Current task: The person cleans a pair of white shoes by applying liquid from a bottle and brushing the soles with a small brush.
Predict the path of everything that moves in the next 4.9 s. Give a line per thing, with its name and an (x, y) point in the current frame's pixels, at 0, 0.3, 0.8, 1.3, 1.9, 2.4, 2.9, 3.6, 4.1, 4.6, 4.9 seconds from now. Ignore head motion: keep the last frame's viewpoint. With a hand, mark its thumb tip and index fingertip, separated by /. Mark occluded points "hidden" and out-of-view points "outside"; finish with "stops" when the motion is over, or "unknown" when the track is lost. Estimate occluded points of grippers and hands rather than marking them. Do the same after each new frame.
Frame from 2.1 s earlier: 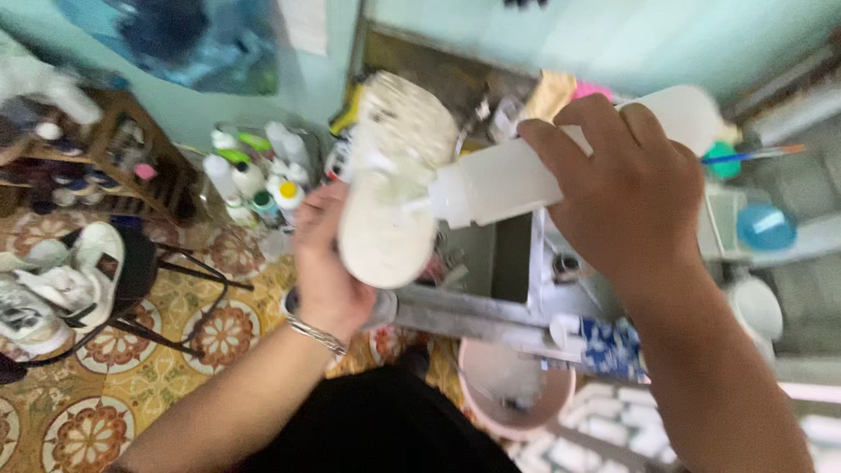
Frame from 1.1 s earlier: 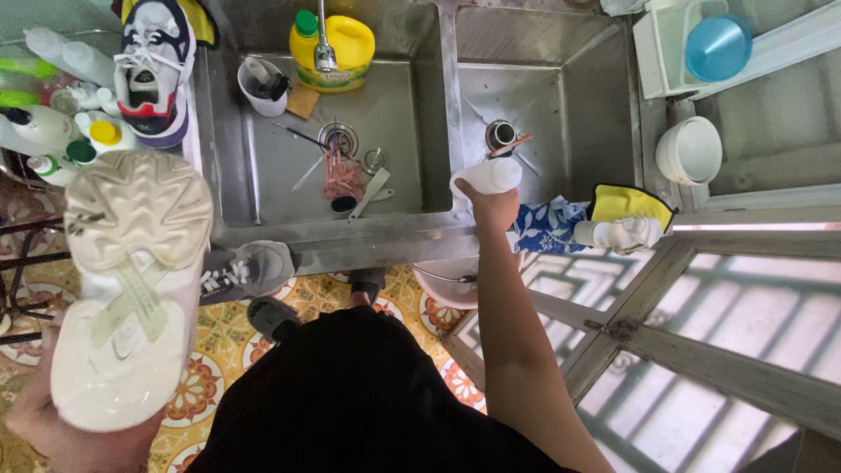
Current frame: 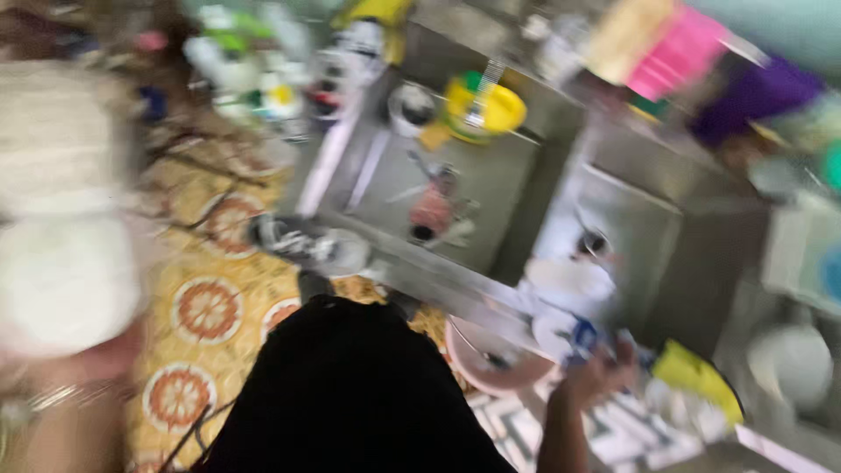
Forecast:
white sneaker with loose sole flap: (63, 210) (159, 262) (31, 295) (28, 284) (2, 276) (2, 271) (18, 268) (16, 264) (19, 264) (35, 263) (52, 262)
small blue paintbrush: (506, 307) (479, 335) (267, 277) (85, 306) (74, 323) (75, 377) (41, 375) (76, 371) (75, 384) (70, 361) (82, 357)
left hand: (132, 272)/(177, 225) (85, 316)/(104, 286) outside outside outside outside outside outside outside outside outside/(8, 290)
right hand: (597, 346)/(619, 335) (546, 329)/(514, 298) (327, 267)/(300, 259) (86, 294)/(90, 283) (85, 317)/(80, 310) (88, 358)/(62, 375) (59, 367)/(32, 368) (81, 353)/(58, 352) (79, 360)/(64, 358) (76, 349)/(78, 339) (87, 346)/(90, 332)

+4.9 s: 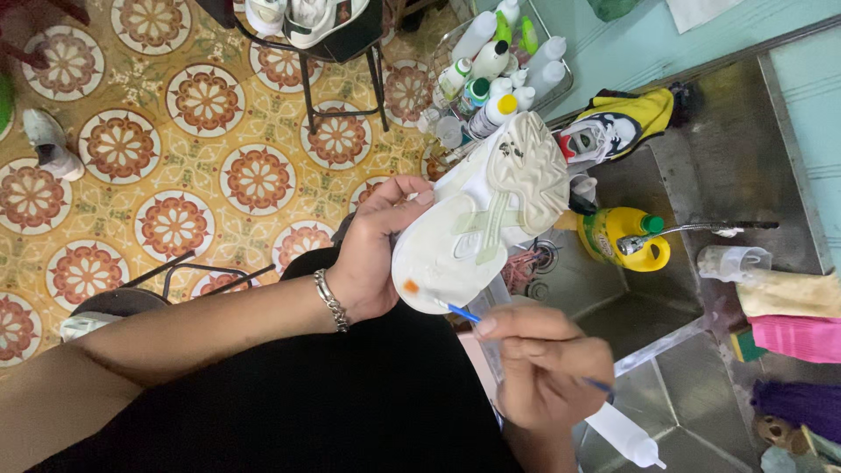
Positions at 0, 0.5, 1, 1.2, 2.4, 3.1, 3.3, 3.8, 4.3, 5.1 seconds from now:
white sneaker with loose sole flap: (481, 213) (477, 212) (475, 212) (477, 206) (502, 203) (506, 196) (499, 193) (494, 189) (491, 180) (483, 173)
small blue paintbrush: (510, 336) (531, 348) (565, 348) (534, 366) (568, 356) (584, 370) (523, 357) (538, 371) (575, 347) (558, 354)
left hand: (424, 198)/(428, 192) (422, 196)/(426, 191) (418, 199)/(421, 193) (416, 193)/(420, 190) (419, 208)/(427, 185) (433, 213)/(432, 185) (432, 207)/(430, 182) (427, 203)/(426, 178) (417, 201)/(418, 175) (406, 189)/(413, 173)
right hand: (518, 332)/(551, 341) (531, 345)/(561, 354) (558, 338)/(588, 352) (538, 357)/(564, 365) (582, 347)/(613, 362) (576, 362)/(623, 385) (520, 353)/(545, 363) (529, 347)/(564, 368) (566, 338)/(585, 351) (554, 347)/(582, 360)

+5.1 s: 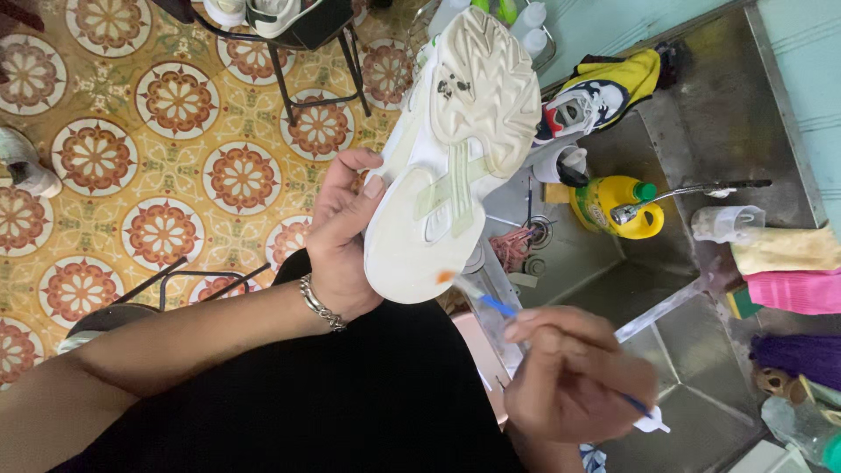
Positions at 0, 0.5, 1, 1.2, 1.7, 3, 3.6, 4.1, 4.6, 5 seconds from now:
white sneaker with loose sole flap: (453, 158) (451, 149) (445, 143) (449, 143) (459, 151) (466, 170) (493, 209) (514, 284) (483, 286) (456, 320)
small blue paintbrush: (543, 342) (519, 353) (511, 370) (534, 356) (544, 342) (608, 298) (601, 321) (596, 336) (566, 347) (588, 438)
left hand: (373, 181)/(380, 163) (370, 176)/(373, 154) (370, 176)/(369, 150) (372, 179)/(370, 151) (373, 184)/(370, 152) (395, 202)/(396, 140) (452, 240)/(447, 174) (467, 233)/(497, 156) (458, 115)/(474, 136) (547, 154)/(554, 197)
right hand: (539, 334)/(567, 347) (527, 339)/(530, 360) (516, 344)/(527, 365) (523, 337)/(517, 356) (538, 335)/(562, 351) (601, 297)/(623, 269) (479, 286)/(536, 268) (482, 348)/(552, 338) (440, 363)/(531, 345) (590, 409)/(614, 372)

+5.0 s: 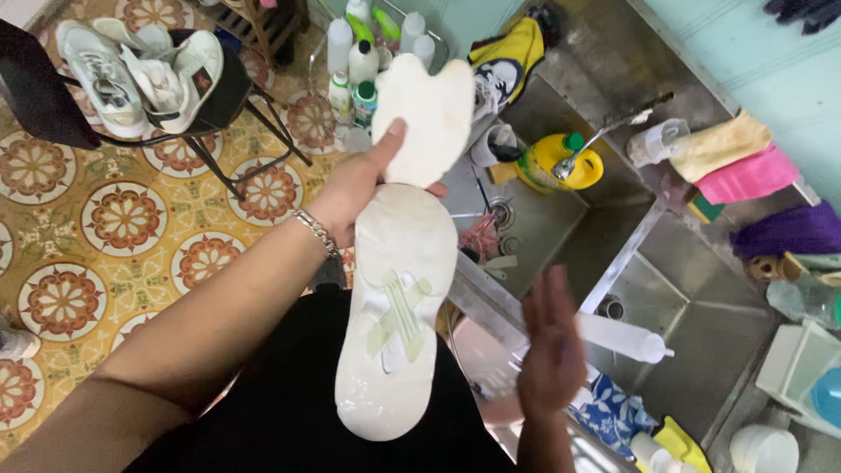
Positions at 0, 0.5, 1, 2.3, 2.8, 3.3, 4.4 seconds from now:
white sneaker with loose sole flap: (397, 302) (428, 317) (424, 320) (418, 321) (418, 321) (417, 323) (412, 324)
small blue paintbrush: (564, 352) (564, 234) (526, 210) (516, 221) (511, 210) (506, 220) (527, 236)
left hand: (397, 119)/(434, 155) (456, 133)/(490, 153) (451, 135)/(477, 154) (438, 135)/(466, 152) (439, 136)/(465, 152) (431, 135)/(462, 151) (423, 135)/(459, 151)
right hand: (553, 325)/(562, 283) (581, 240)/(595, 241) (523, 203)/(546, 214) (506, 210)/(517, 231) (507, 205)/(528, 215) (509, 214)/(534, 227) (523, 223)/(548, 239)

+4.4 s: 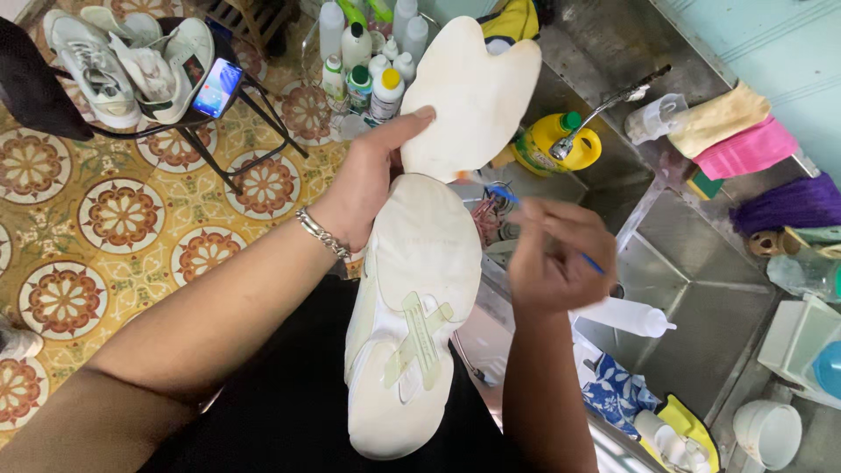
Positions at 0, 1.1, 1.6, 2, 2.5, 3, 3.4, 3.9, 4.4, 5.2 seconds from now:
white sneaker with loose sole flap: (413, 310) (413, 288) (415, 291) (416, 292) (418, 292) (418, 294) (420, 296) (426, 300) (432, 307) (434, 310)
small blue paintbrush: (532, 218) (511, 360) (503, 342) (510, 366) (510, 379) (518, 398) (543, 393) (546, 401) (552, 443) (550, 459)
left hand: (422, 112)/(460, 130) (405, 111)/(446, 133) (410, 114)/(452, 137) (412, 115)/(452, 137) (413, 119)/(452, 144) (419, 120)/(455, 144) (422, 122)/(461, 147) (432, 121)/(475, 147) (451, 134)/(487, 161) (453, 145)/(486, 173)
right hand: (528, 205)/(554, 221) (503, 349)/(544, 353) (496, 331)/(534, 340) (509, 348)/(556, 360) (502, 368)/(552, 368) (515, 383)/(557, 376) (533, 382)/(576, 388) (556, 377)/(598, 390) (555, 405)/(587, 421) (558, 429)/(587, 445)

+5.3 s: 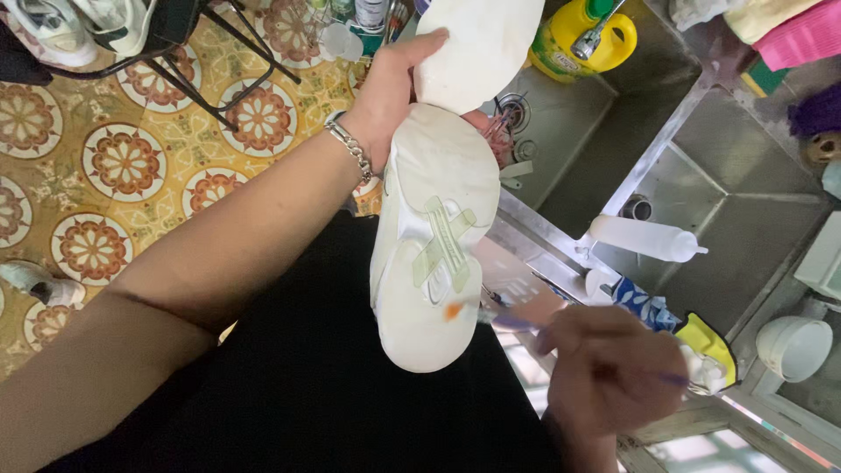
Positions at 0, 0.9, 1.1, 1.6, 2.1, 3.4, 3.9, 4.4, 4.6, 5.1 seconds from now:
small blue paintbrush: (565, 340) (579, 333) (579, 330) (531, 364) (565, 378) (656, 226) (621, 123) (598, 134) (575, 148) (571, 150)
left hand: (438, 32)/(482, 67) (429, 10)/(481, 47) (434, 11)/(483, 49) (432, 16)/(478, 52) (428, 16)/(476, 49) outside/(526, 24) outside/(528, 23) (487, 27)/outside outside/(495, 12) (473, 18)/(491, 11)
right hand: (577, 327)/(602, 345) (569, 318)/(608, 336) (567, 319)/(611, 340) (535, 345)/(576, 356) (564, 353)/(597, 363) (675, 240)/(694, 261) (626, 120)/(652, 144) (600, 135)/(621, 155) (575, 141)/(596, 156) (571, 144)/(596, 162)

